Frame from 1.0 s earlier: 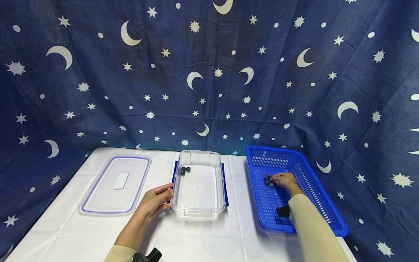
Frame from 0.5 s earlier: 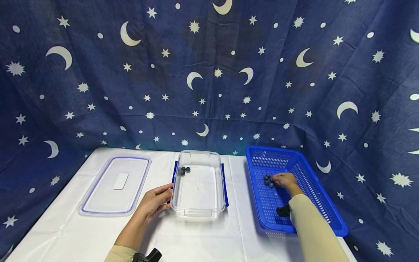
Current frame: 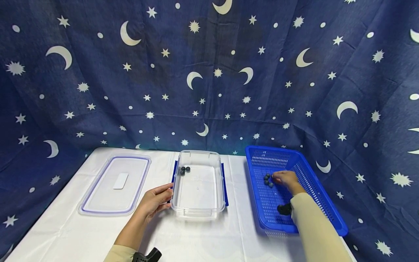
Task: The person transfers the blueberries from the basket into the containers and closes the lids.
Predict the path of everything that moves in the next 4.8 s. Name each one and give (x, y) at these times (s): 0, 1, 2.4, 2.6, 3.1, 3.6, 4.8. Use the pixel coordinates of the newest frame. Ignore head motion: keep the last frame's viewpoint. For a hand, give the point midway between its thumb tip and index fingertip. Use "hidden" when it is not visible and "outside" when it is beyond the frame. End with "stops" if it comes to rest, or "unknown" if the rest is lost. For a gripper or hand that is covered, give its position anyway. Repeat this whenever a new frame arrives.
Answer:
blueberry: (273, 178) (260, 165) (253, 152) (249, 151) (238, 148) (229, 148) (203, 155)
right hand: (275, 178) (264, 164) (255, 150) (251, 149) (240, 147) (231, 147) (205, 155)

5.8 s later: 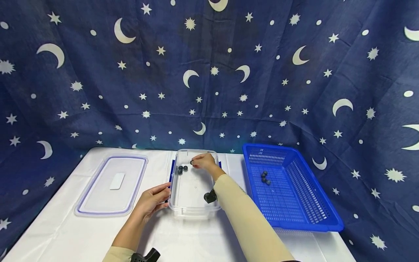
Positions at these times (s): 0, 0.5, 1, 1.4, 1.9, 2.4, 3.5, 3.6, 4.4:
right hand: (193, 162) (192, 166) (199, 151) (244, 132) (277, 156) (270, 170) (268, 173) (268, 173) (273, 169)

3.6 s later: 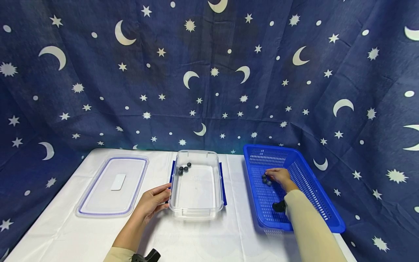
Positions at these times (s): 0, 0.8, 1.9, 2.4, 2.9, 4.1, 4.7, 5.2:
blueberry: (266, 174) (271, 171) (264, 157) (261, 153) (256, 148) (236, 143) (225, 145) (215, 148)
right hand: (269, 174) (274, 170) (267, 156) (264, 151) (259, 147) (238, 142) (227, 144) (217, 148)

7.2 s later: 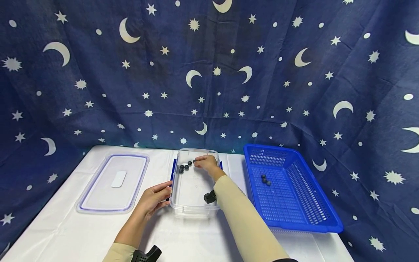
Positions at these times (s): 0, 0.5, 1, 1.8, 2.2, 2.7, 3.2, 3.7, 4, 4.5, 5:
blueberry: (268, 183) (268, 183) (268, 183) (268, 183) (268, 183) (268, 183) (268, 182) (269, 182) (270, 181) (271, 177) (273, 172)
right hand: (195, 162) (195, 166) (198, 157) (266, 156) (273, 173) (272, 181) (271, 184) (271, 184) (272, 182) (273, 177) (275, 171)

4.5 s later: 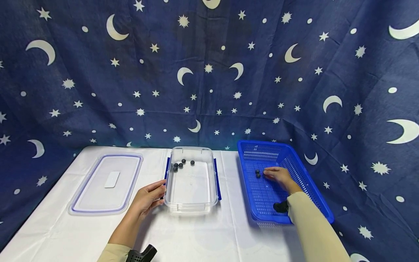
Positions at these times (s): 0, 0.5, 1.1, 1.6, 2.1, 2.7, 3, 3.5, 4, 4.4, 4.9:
blueberry: (264, 172) (266, 168) (262, 158) (251, 150) (239, 146) (226, 146) (218, 148) (205, 151) (194, 155) (187, 162) (185, 166)
right hand: (267, 172) (268, 167) (264, 157) (254, 148) (241, 144) (229, 145) (220, 147) (207, 150) (195, 155) (188, 161) (187, 165)

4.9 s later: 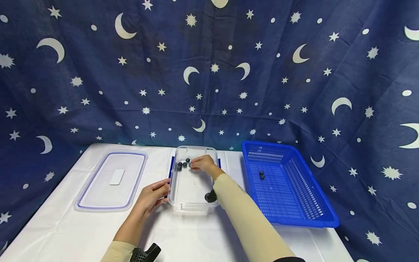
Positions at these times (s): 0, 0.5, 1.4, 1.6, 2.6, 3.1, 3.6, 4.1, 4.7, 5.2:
blueberry: (261, 172) (261, 172) (261, 172) (261, 172) (261, 172) (262, 172) (262, 165) (258, 156) (252, 150) (242, 145)
right hand: (191, 165) (193, 162) (272, 160) (268, 168) (262, 172) (264, 171) (264, 164) (260, 154) (254, 147) (245, 143)

